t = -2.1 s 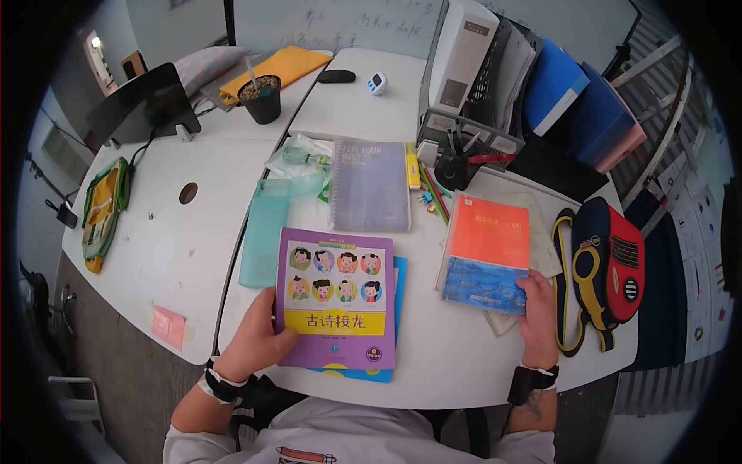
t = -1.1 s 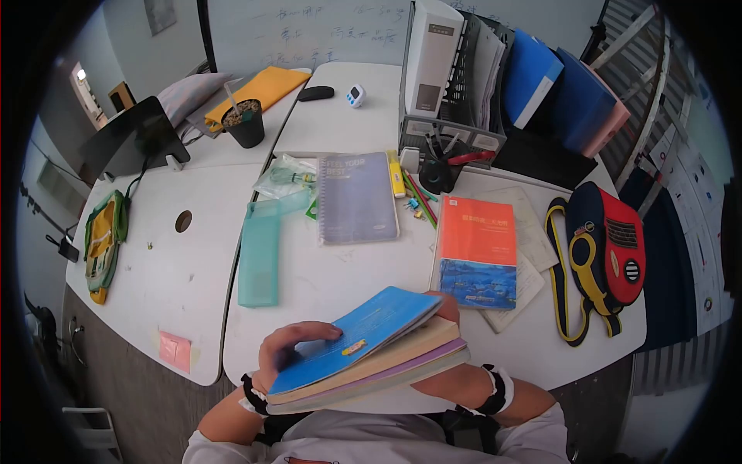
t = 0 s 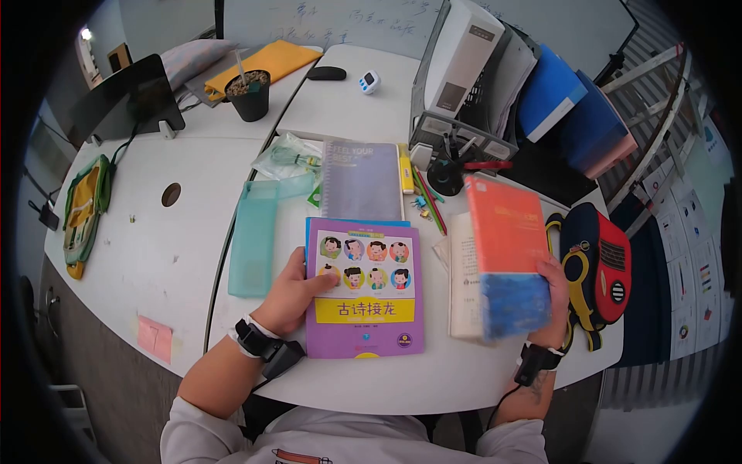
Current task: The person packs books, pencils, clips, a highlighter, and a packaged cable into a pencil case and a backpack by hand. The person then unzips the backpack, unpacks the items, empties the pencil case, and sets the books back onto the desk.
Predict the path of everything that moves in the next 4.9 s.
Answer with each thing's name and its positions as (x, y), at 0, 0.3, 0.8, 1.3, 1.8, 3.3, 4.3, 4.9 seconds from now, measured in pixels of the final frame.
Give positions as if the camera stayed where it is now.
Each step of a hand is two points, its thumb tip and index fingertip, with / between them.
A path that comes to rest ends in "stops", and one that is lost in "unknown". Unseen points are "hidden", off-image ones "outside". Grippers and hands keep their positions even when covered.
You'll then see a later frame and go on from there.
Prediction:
purple cartoon book: (366, 290) (312, 294) (416, 290) (416, 281) (416, 271) hidden (357, 179) (379, 243)
thin blue book: (357, 223) (309, 236) (360, 220) (360, 220) (359, 220) (349, 217) (347, 170) (386, 189)
orange and blue book: (510, 255) (373, 286) (360, 289) (356, 291) (359, 226) (348, 225) (357, 199) (383, 271)
coverless printed book: (464, 278) (464, 278) (482, 272) (465, 278) (368, 298) (383, 243) (362, 207) (388, 292)
worn cream book: (533, 235) (533, 235) (533, 235) (533, 235) (511, 241) (353, 320) (369, 367) (392, 313)
lavender spiral notebook: (363, 181) (363, 181) (363, 181) (363, 181) (363, 181) (354, 177) (367, 285) (395, 337)
left hand: (336, 275)/(332, 255) (316, 256)/(331, 247) (341, 279)/(327, 250) (339, 276)/(327, 252) (340, 285)/(330, 253) (335, 286)/(326, 251) (335, 295)/(298, 217) (362, 362)/(303, 271)
right hand: (536, 263)/(521, 241) (409, 290)/(404, 272) (488, 288)/(520, 252) (509, 269)/(501, 246) (511, 247)/(540, 226) (378, 197)/(404, 175) (394, 308)/(415, 271) (392, 343)/(429, 273)

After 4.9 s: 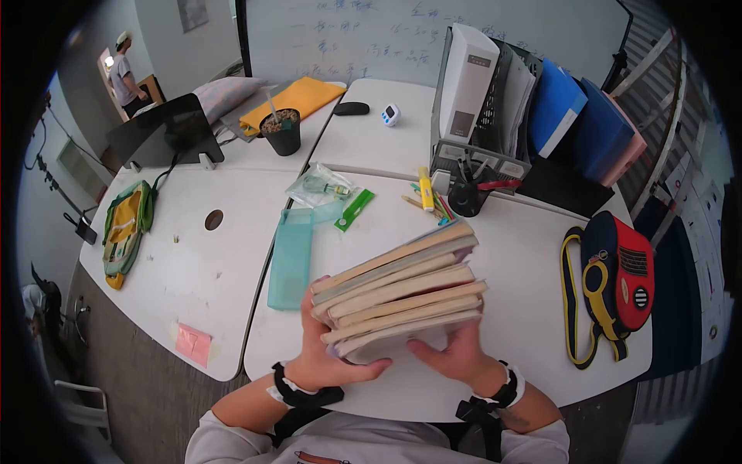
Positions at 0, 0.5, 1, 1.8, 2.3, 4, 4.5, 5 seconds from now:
thin blue book: (403, 212) (437, 227) (433, 233) (590, 269) (642, 283) hidden hidden hidden
orange and blue book: (400, 282) (392, 280) (380, 277) (625, 350) (622, 354) hidden hidden hidden
coverless printed book: (403, 299) (392, 296) (376, 291) (636, 356) (629, 368) hidden hidden hidden
worn cream book: (406, 317) (394, 310) (378, 304) (643, 362) (637, 378) hidden hidden hidden
lavender spiral notebook: (408, 338) (406, 328) (389, 333) (652, 370) (636, 396) hidden hidden hidden
red and navy backpack: (617, 274) (618, 271) (568, 287) (571, 281) (556, 284) stops
teal pencil case: (290, 259) (290, 259) (290, 259) (290, 259) (290, 259) (290, 259) (290, 259) (332, 295)
left hand: (381, 362)/(330, 280) (377, 341)/(352, 292) (363, 338)/(340, 287) (583, 365)/(603, 341) (549, 328)/(569, 310) (575, 340)/(598, 328) (291, 243)/(284, 225) (331, 310)/(317, 282)
right hand: (409, 347)/(443, 284) (589, 284)/(619, 264) (530, 342)/(543, 327) (621, 408)/(618, 374) (614, 407)/(606, 398) (562, 317)/(556, 298) (465, 390)/(463, 360) (524, 299)/(527, 288)

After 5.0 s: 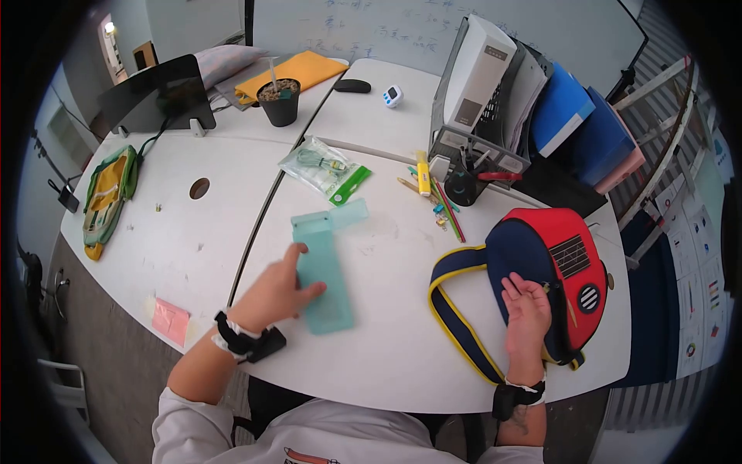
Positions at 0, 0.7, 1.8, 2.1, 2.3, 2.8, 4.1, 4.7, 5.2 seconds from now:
teal pencil case: (321, 275) (347, 274) (390, 274) (391, 274) (390, 276) (386, 285) (392, 276) (383, 268) (382, 268)
colored pencils: (448, 211) (448, 211) (448, 211) (448, 211) (448, 211) (448, 211) (454, 207) (399, 270) (380, 270)
left hand: (320, 291)/(307, 260) (335, 254)/(345, 238) (353, 300)/(371, 255) (353, 301)/(368, 256) (353, 300)/(368, 256) (354, 304)/(370, 256) (341, 312)/(364, 253) (337, 304)/(358, 241) (337, 305)/(358, 241)
right hand: (517, 293)/(520, 282) (355, 309)/(362, 271) (407, 294)/(396, 273) (404, 289)/(383, 261) (408, 294)/(376, 265) (405, 292)/(371, 262) (469, 237)/(475, 231) (441, 284)/(439, 282) (410, 274)/(406, 270)

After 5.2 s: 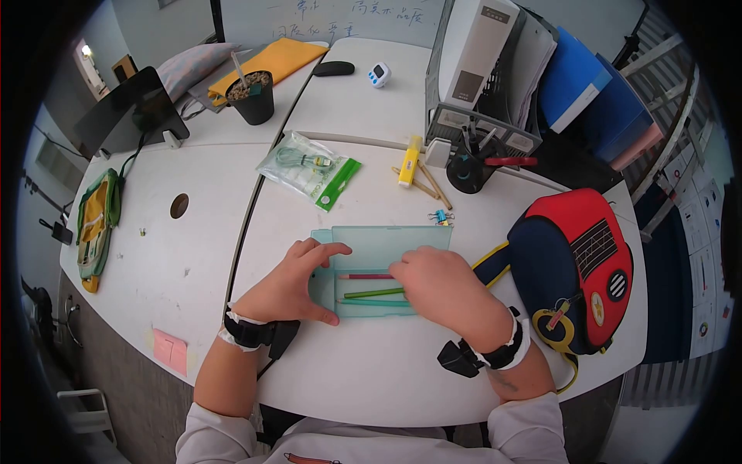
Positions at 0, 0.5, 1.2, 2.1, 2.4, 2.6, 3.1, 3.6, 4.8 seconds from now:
teal pencil case: (378, 289) (378, 289) (379, 289) (377, 282) (377, 281) (377, 281) (378, 282) (368, 261) (365, 264)
colored pencils: (376, 291) (379, 291) (397, 286) (386, 288) stops
plain wooden pencils: (429, 186) (429, 186) (429, 186) (431, 185) (424, 185) (441, 200) (450, 208) (401, 269) (358, 272)
yellow highlighter: (409, 162) (409, 162) (409, 162) (409, 162) (409, 162) (409, 162) (409, 162) (409, 162) (413, 183)
right hand: (413, 285)/(408, 281) (427, 287)/(423, 287) (404, 289)/(400, 277) (443, 206)/(444, 190) (428, 198)/(431, 188) (443, 210)/(452, 200) (465, 226)/(469, 213) (429, 284)/(423, 262) (433, 209)/(431, 202)

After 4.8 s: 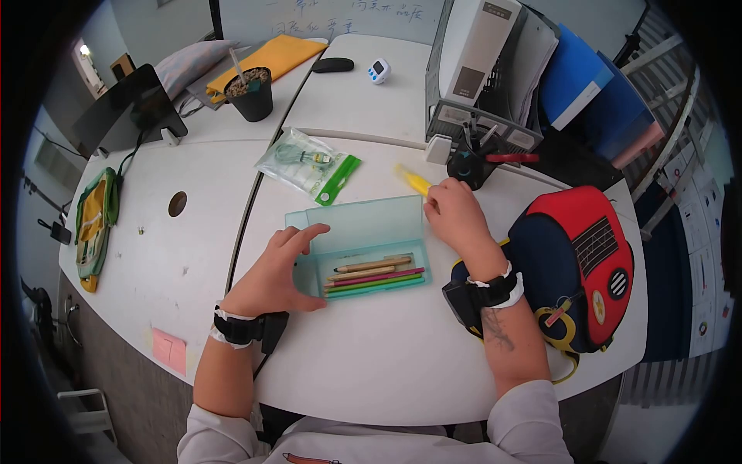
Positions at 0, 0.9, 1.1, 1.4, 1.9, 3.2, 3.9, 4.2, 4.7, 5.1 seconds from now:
teal pencil case: (365, 262) (362, 263) (361, 263) (359, 264) (360, 266) (374, 274) (376, 274) (376, 273) (413, 264) (414, 264)
yellow highlighter: (414, 180) (353, 257) (348, 257) (349, 260) (376, 260) stops
small colorful binder clips: (455, 235) (455, 235) (455, 235) (455, 235) hidden (447, 234) (444, 226) (458, 211) (360, 291) (347, 290)
right hand: (433, 206)/(432, 199) (389, 252)/(389, 252) (388, 253)/(386, 256) (386, 257)/(383, 260) (423, 189)/(422, 185) (448, 241)/(448, 230) (450, 240)/(444, 225) (451, 227)/(448, 212) (354, 299)/(338, 280) (339, 307)/(335, 283)

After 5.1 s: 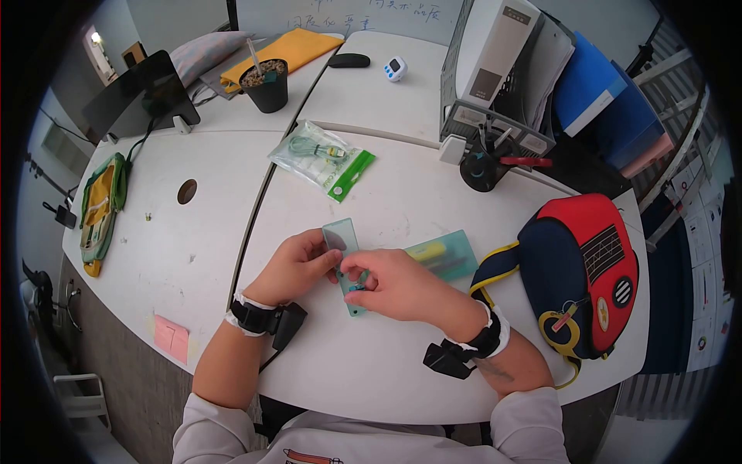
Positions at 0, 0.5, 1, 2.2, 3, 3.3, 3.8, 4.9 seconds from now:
teal pencil case: (427, 261) (431, 257) (425, 262) (394, 289) (397, 235) (381, 273) (571, 357) hidden
cable in clear and green bag: (320, 159) (320, 159) (320, 159) (326, 158) (364, 277) (358, 300) (537, 347) hidden
left hand: (338, 255)/(343, 254) (338, 257)/(341, 252) (339, 259)/(342, 249) (302, 182)/(320, 149) (359, 263)/(338, 212) (330, 265)/(331, 216) (474, 301)/(515, 256) (580, 332)/(592, 307)
right hand: (349, 301)/(346, 276) (370, 281)/(363, 273) (359, 292)/(357, 283) (437, 292)/(418, 256) (396, 271)/(425, 226) (384, 308)/(404, 247) (568, 391)/(562, 338) (607, 294)/(605, 277)

